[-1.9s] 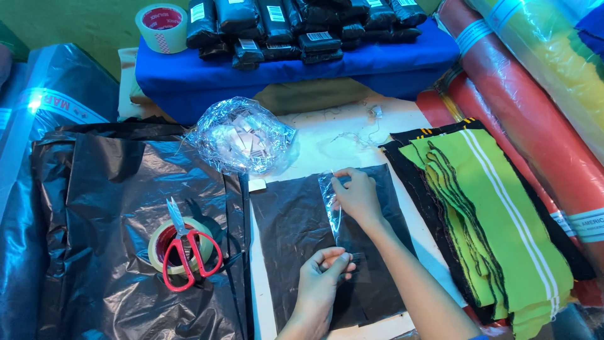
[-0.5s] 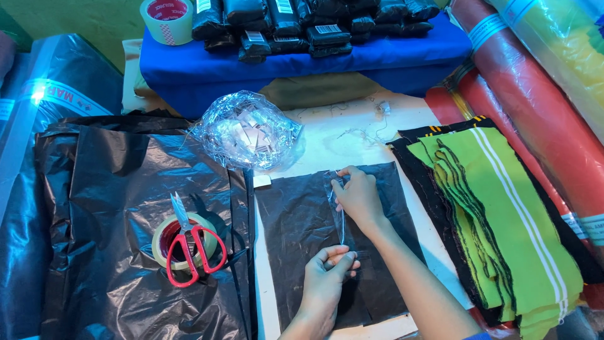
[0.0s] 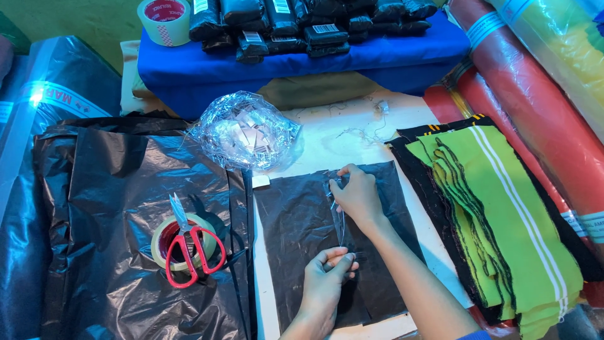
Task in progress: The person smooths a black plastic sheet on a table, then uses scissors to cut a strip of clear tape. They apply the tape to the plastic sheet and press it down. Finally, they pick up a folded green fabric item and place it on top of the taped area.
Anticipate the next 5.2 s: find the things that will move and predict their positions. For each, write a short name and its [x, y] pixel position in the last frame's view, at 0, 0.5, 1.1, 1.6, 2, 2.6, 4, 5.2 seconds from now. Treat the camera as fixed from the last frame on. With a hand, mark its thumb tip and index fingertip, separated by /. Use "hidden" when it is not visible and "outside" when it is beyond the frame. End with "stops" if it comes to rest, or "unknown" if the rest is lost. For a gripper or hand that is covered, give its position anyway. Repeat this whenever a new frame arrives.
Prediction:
strip of clear tape: [338, 212] [338, 212] [337, 213] [336, 213] [342, 212] [345, 203] [336, 191] [336, 203]
left hand: [346, 259]/[347, 251] [348, 260]/[348, 252] [349, 263]/[349, 254] [349, 264]/[349, 255] [351, 259]/[352, 251] [334, 252]/[326, 243] [354, 314]/[357, 264] [380, 321]/[375, 288]
right hand: [333, 185]/[339, 175] [330, 184]/[350, 166] [331, 184]/[331, 178] [331, 179]/[324, 174] [353, 201]/[363, 212] [363, 214]/[362, 201] [343, 208]/[342, 190] [343, 218]/[339, 200]

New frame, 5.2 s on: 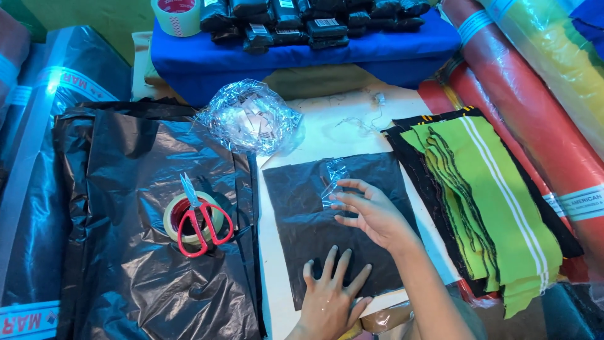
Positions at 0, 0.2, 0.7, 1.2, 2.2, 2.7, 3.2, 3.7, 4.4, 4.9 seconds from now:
small black plastic sheet: [342, 227] [339, 225] [339, 227] [327, 209] [330, 202] [327, 199] [330, 196] stops
strip of clear tape: [332, 185] [333, 184] [335, 185] [330, 172] [332, 175] [332, 174] [332, 162] [328, 158] [336, 147] [337, 147]
left hand: [372, 297]/[368, 267] [361, 289]/[358, 268] [372, 290]/[372, 258] [351, 274]/[362, 237] [326, 159]/[328, 145] [320, 155]/[325, 141] [352, 236]/[352, 207] [357, 219]/[352, 195] stops
right hand: [338, 197]/[336, 182] [338, 196]/[335, 182] [339, 193]/[335, 180] [337, 180]/[337, 168] [342, 192]/[356, 179] [344, 197]/[340, 202] [342, 184]/[333, 186] [345, 172]/[334, 168] [361, 150]/[349, 144] [361, 149]/[352, 139]

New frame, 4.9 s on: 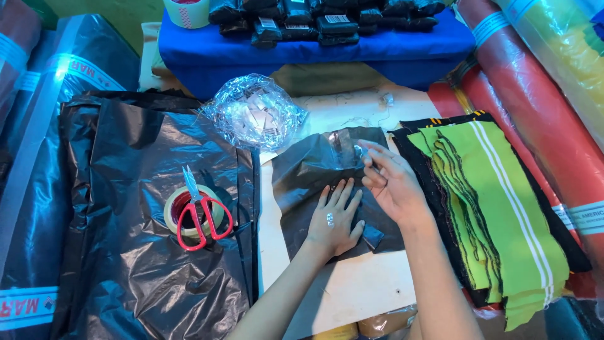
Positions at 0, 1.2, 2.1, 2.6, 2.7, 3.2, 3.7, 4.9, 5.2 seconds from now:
small black plastic sheet: [335, 195] [339, 215] [326, 198] [327, 200] [327, 199] [333, 207] [331, 205] [331, 191] [328, 195]
strip of clear tape: [345, 147] [339, 160] [332, 153] [331, 153] [331, 151] [334, 157] [331, 169] [330, 174] [329, 177]
left hand: [360, 222]/[360, 194] [368, 268]/[368, 237] [337, 232]/[346, 224] [337, 260]/[341, 230] [335, 264]/[338, 233] [344, 248]/[346, 226] [303, 174]/[311, 158] [325, 152]/[325, 135] [330, 158]/[324, 135]
right hand: [371, 150]/[362, 140] [358, 163]/[348, 150] [354, 161]/[343, 150] [353, 162]/[343, 149] [353, 162]/[342, 149] [354, 163]/[343, 149] [344, 190]/[335, 184] [340, 211]/[334, 210] [338, 219]/[328, 222]

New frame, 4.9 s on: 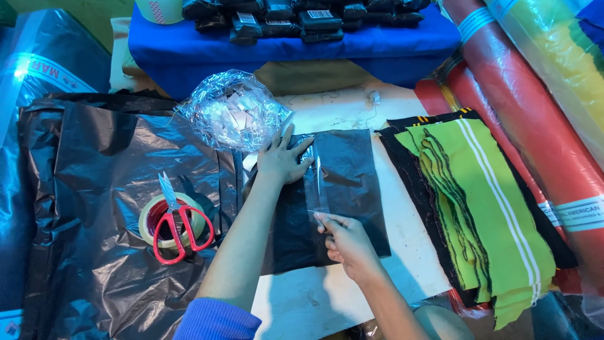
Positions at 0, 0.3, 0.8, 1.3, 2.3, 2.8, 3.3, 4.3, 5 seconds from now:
small black plastic sheet: [316, 200] [312, 204] [312, 204] [312, 204] [312, 204] [312, 204] [312, 204] [304, 222] [298, 219]
strip of clear tape: [315, 181] [314, 184] [313, 186] [312, 188] [304, 183] [304, 183] [304, 183] [304, 183] [303, 191]
left hand: [311, 155]/[311, 138] [315, 162]/[310, 137] [318, 174]/[310, 138] [322, 176]/[312, 140] [321, 177]/[310, 139] [303, 217]/[310, 194] [305, 234]/[307, 197] [294, 287]/[295, 241] [286, 248]/[287, 240]
right hand: [326, 219]/[320, 216] [324, 227]/[314, 229] [321, 228]/[314, 237] [323, 228]/[316, 240] [325, 203]/[306, 209] [329, 203]/[313, 205] [323, 204]/[311, 207] [317, 230]/[305, 203] [295, 256]/[295, 231]

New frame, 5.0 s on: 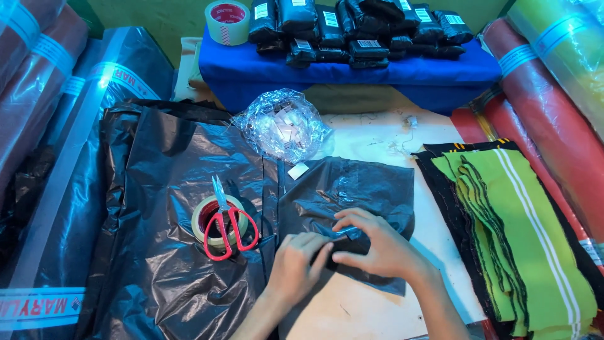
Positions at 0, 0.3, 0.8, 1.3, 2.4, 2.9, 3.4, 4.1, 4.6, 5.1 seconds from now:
small black plastic sheet: [345, 222] [350, 216] [352, 215] [336, 234] [343, 230] [353, 228] stops
green fabric piece with white stripes: [531, 240] [531, 240] [531, 240] [531, 240] [531, 240] [531, 240] [531, 240] [531, 240] [522, 242] [544, 232]
left hand: [328, 249]/[329, 242] [335, 252]/[329, 214] [314, 238]/[305, 204] [294, 234]/[267, 211] [344, 280]/[344, 247] [346, 277]/[350, 243] [346, 278]/[345, 240] [422, 247]/[416, 237] [479, 172]/[455, 149] [514, 157]/[511, 156]
right hand: [336, 258]/[336, 234] [361, 231]/[349, 220] [374, 208]/[360, 213] [368, 210]/[395, 177] [357, 235]/[355, 204] [356, 237]/[348, 202] [354, 234]/[347, 203] [485, 214]/[497, 207] [481, 225]/[486, 227] [516, 211]/[512, 219]

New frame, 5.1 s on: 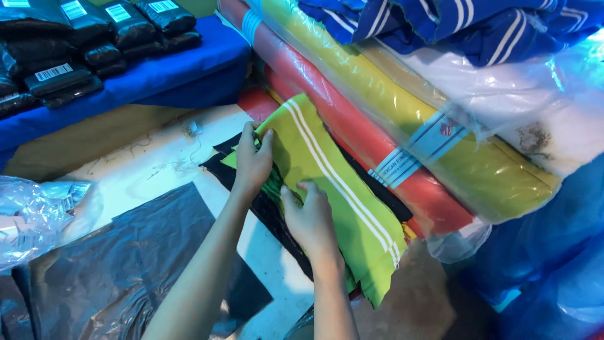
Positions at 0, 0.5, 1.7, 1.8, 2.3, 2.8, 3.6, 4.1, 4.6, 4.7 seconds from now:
green fabric piece with white stripes: [326, 184] [199, 218] [70, 325] [65, 333] outside outside [92, 310] [78, 328] outside outside
left hand: [269, 130]/[269, 128] [170, 314]/[182, 281] outside outside outside outside outside/[33, 334] outside/[45, 336] outside/[41, 325] outside/[57, 319]
right hand: [283, 187]/[298, 187] [196, 228]/[183, 218] [155, 246]/[156, 251] [135, 260]/[138, 264] [100, 308]/[107, 296] [87, 314]/[89, 310] [129, 263]/[134, 253] [108, 291]/[121, 286] outside/[54, 329] [53, 335]/[58, 323]

